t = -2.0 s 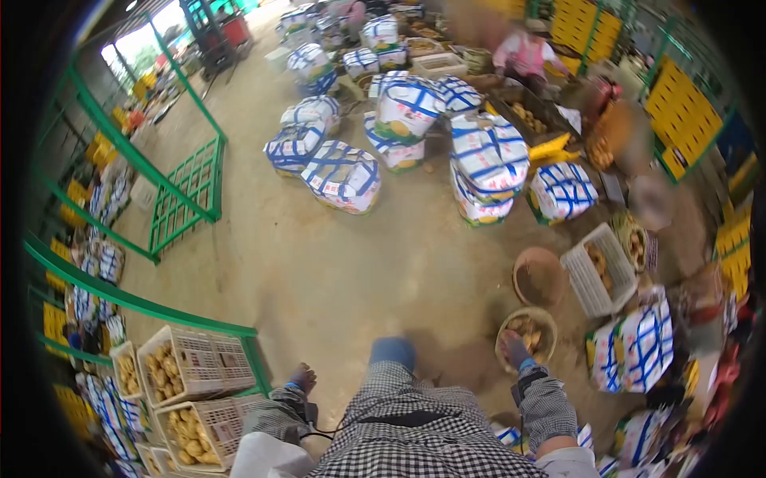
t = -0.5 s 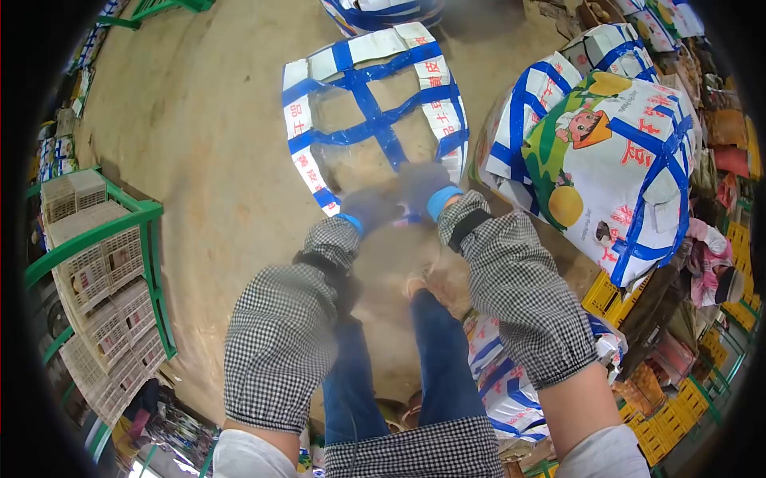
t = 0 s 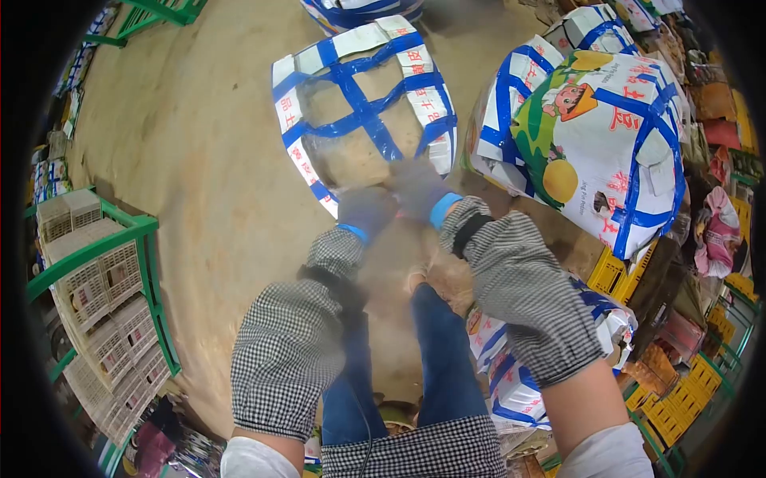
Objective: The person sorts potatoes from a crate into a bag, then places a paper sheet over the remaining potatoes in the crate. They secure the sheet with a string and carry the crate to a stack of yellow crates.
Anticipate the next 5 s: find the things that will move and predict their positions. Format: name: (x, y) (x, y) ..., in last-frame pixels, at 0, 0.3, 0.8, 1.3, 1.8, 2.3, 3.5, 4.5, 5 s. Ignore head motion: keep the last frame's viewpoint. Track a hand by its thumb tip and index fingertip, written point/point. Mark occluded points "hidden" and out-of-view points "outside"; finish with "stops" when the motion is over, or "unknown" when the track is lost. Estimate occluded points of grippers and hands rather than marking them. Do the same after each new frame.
white carton with blue tape: (363, 116) (368, 115) (389, 153) (430, 263) (451, 284) stops
white carton with blue tape: (361, 11) (361, 11) (361, 11) (361, 11) (361, 11) (361, 11) outside (423, 109) (423, 109)
left hand: (395, 201)/(385, 198) (397, 209)/(383, 201) (439, 254)/(428, 247) (430, 379)/(429, 375) (375, 367)/(373, 354) (284, 205)/(299, 196) outside (253, 62)/(265, 69) (181, 111)/(176, 117)
right hand: (393, 202)/(390, 183) (397, 210)/(396, 199) (440, 244)/(440, 239) (434, 364)/(436, 362) (428, 414)/(440, 400) (333, 293)/(345, 272) outside (454, 399)/(461, 388) (193, 427)/(192, 420)

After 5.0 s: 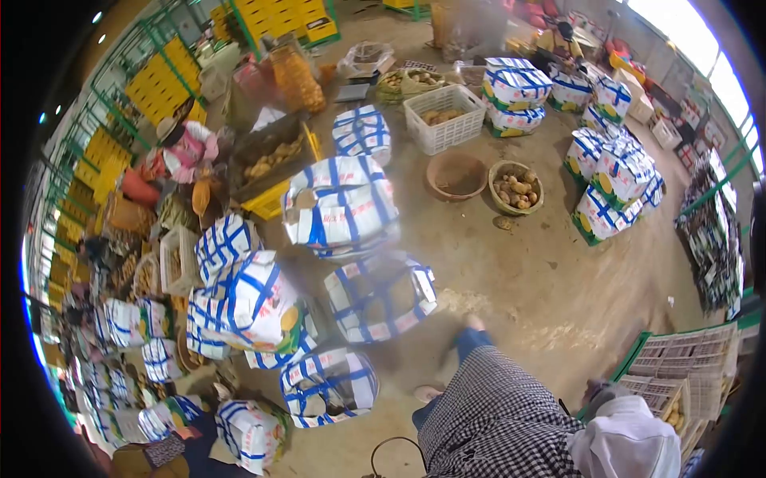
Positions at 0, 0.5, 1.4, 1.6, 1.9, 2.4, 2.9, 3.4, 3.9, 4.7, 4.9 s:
left hand: (366, 453)/(370, 454) (435, 228)/(437, 231) (336, 96)/(336, 98) (316, 108)/(317, 109) (333, 121)/(335, 124) (332, 95)/(335, 98) (296, 49)/(298, 52) (316, 74)/(321, 76) (310, 59)/(315, 64) (296, 23)/(297, 25) (293, 25)/(294, 26)
right hand: (566, 354)/(564, 357) (593, 291)/(591, 290) (511, 132)/(510, 138) (495, 102)/(495, 104) (427, 32)/(426, 34) (427, 30)/(427, 31) (372, 20)/(373, 22) (382, 26)/(383, 29) (348, 24)/(348, 27) (348, 13)/(348, 15) (348, 11)/(349, 13)

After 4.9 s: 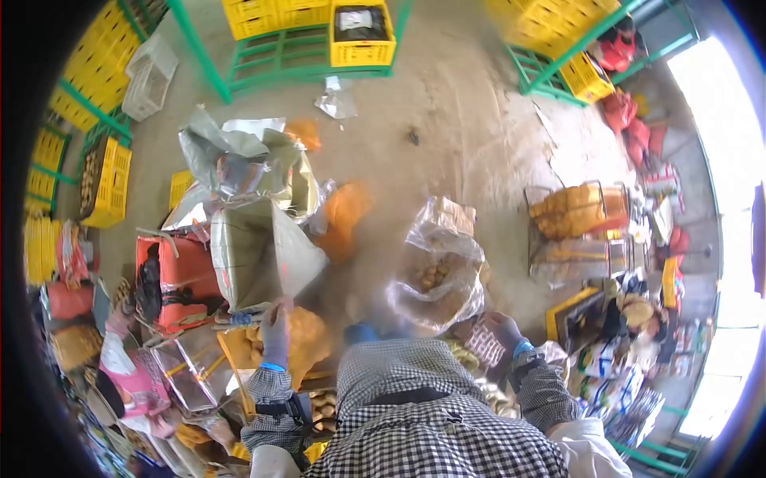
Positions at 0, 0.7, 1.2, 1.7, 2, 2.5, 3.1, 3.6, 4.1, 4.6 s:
gray cushioned stool: (394, 396) (394, 396) (394, 396) (394, 396) (394, 396) (394, 396) (394, 396) (414, 418) (418, 438) (418, 438)
left hand: (284, 310)/(286, 302) (343, 404)/(341, 400) (513, 381)/(512, 376) (512, 385)/(509, 382) (505, 431)/(501, 429) (512, 380)/(508, 380) (456, 327)/(453, 323) (454, 321)/(450, 316) (470, 313)/(464, 307) (481, 290)/(477, 284)
right hand: (486, 320)/(484, 317) (430, 209)/(424, 205) (330, 284)/(326, 284) (344, 300)/(339, 300) (359, 314)/(357, 310) (358, 419)/(354, 418) (361, 384)/(359, 384) (391, 391)/(390, 390) (379, 416)/(377, 423) (351, 410)/(346, 410)

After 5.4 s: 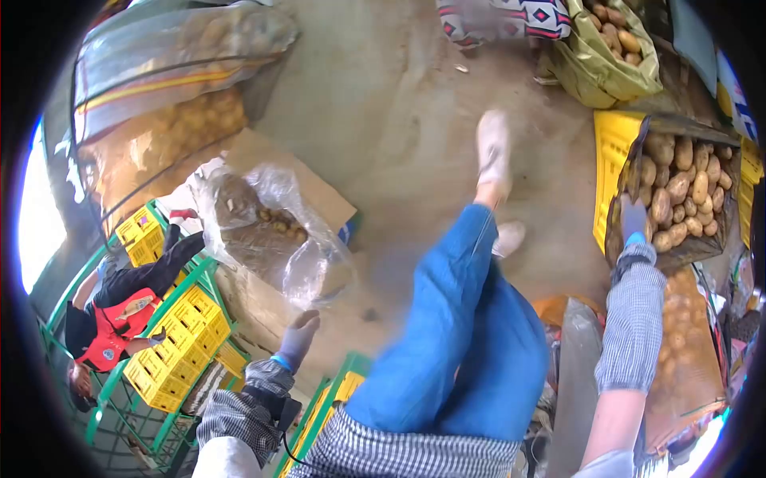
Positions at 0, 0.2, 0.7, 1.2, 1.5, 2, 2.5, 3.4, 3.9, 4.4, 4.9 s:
lined yellow crate of potatoes: (673, 185) (650, 198) (565, 240) (554, 252) (561, 230) (569, 244) (516, 290) (503, 285) stops
plastic-lined cardboard box: (273, 221) (273, 221) (298, 255) (320, 259) stops
large round potato: hidden hidden hidden hidden (638, 245) (638, 245) (638, 245) (579, 234) (562, 218) (622, 272) hidden
small yellow potato: hidden hidden hidden hidden hidden hidden hidden (505, 278) (505, 278) (515, 275) (524, 271)
left hand: (320, 319)/(319, 310) (332, 265)/(326, 252) (354, 337)/(347, 323) (479, 335)/(494, 328) (484, 312)/(489, 310) (485, 318)/(489, 316) (435, 368)/(439, 360) (449, 326)/(457, 323) (447, 325)/(456, 321) (541, 271)/(562, 271) (513, 288)/(531, 278)
right hand: (627, 190)/(634, 194) (588, 238)/(596, 232) (486, 314)/(498, 306) (505, 346)/(524, 337) (506, 338)/(517, 335) (507, 341)/(514, 342) (465, 374)/(473, 369) (548, 302)/(555, 292) (522, 308)/(546, 287) (563, 353)/(591, 359) (563, 337)/(591, 341)

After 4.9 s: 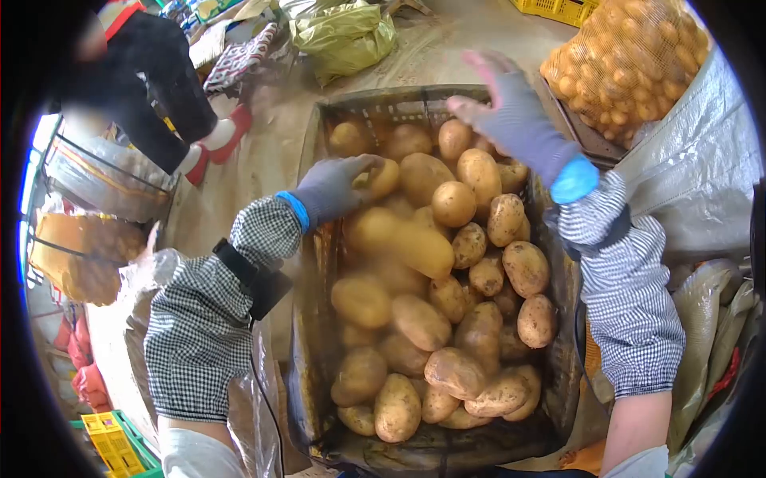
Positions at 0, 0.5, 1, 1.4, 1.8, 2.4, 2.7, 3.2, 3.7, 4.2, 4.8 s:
pinkish oval potato: (513, 138) (513, 138) (513, 138) (507, 143) (501, 147) (503, 115) (548, 114) (544, 137) (533, 188) (549, 169) hidden
left hand: (371, 194)/(376, 161) (340, 145)/(338, 125) (373, 153)/(371, 129) (327, 198)/(331, 170) (322, 198)/(330, 174) stops
right hand: (455, 107)/(470, 54) (574, 188)/(579, 153) (549, 220)/(571, 166) (517, 156)/(511, 126) (524, 155)/(508, 123) (509, 148)/(503, 93) (549, 154)/(543, 80) (563, 178)/(546, 84) (558, 199)/(521, 132) (567, 168)/(550, 129) unknown

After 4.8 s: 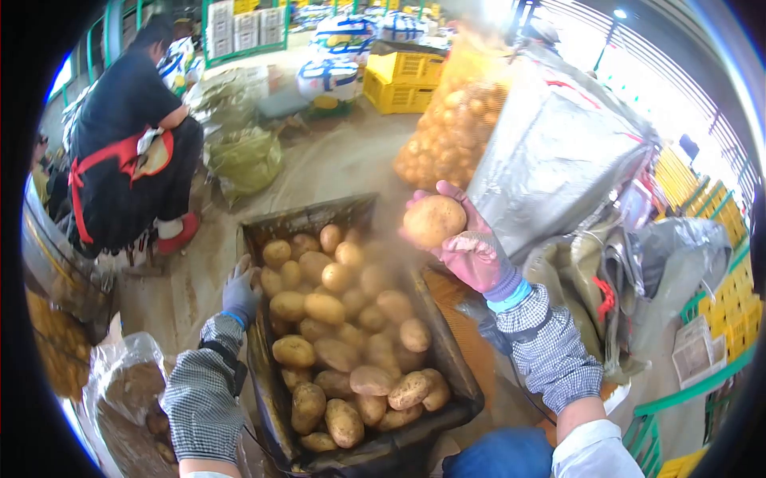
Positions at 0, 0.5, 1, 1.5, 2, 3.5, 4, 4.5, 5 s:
plastic-lined cardboard box: (129, 400) (129, 400) (129, 400) (129, 400) (129, 400) (129, 400) (129, 400) (129, 400) outside
pinkish oval potato: (433, 221) (634, 196) (648, 69) hidden hidden hidden hidden hidden hidden
small oblong potato: hidden hidden hidden (364, 255) (364, 255) (352, 235) (285, 249) hidden hidden
left hand: (256, 285)/(257, 269) (254, 289)/(235, 262) (256, 292)/(235, 268) (256, 290)/(236, 262) (255, 288)/(236, 262) (254, 285)/(244, 259) (250, 289)/(237, 264) (170, 475)/(154, 456) outside
right hand: (450, 248)/(440, 185) (615, 228)/(629, 165) (632, 77)/(664, 63) (431, 158)/(427, 131) (322, 313)/(310, 292) (360, 234)/(361, 214) (294, 247)/(295, 223) (402, 281)/(383, 257) (192, 472)/(162, 460)

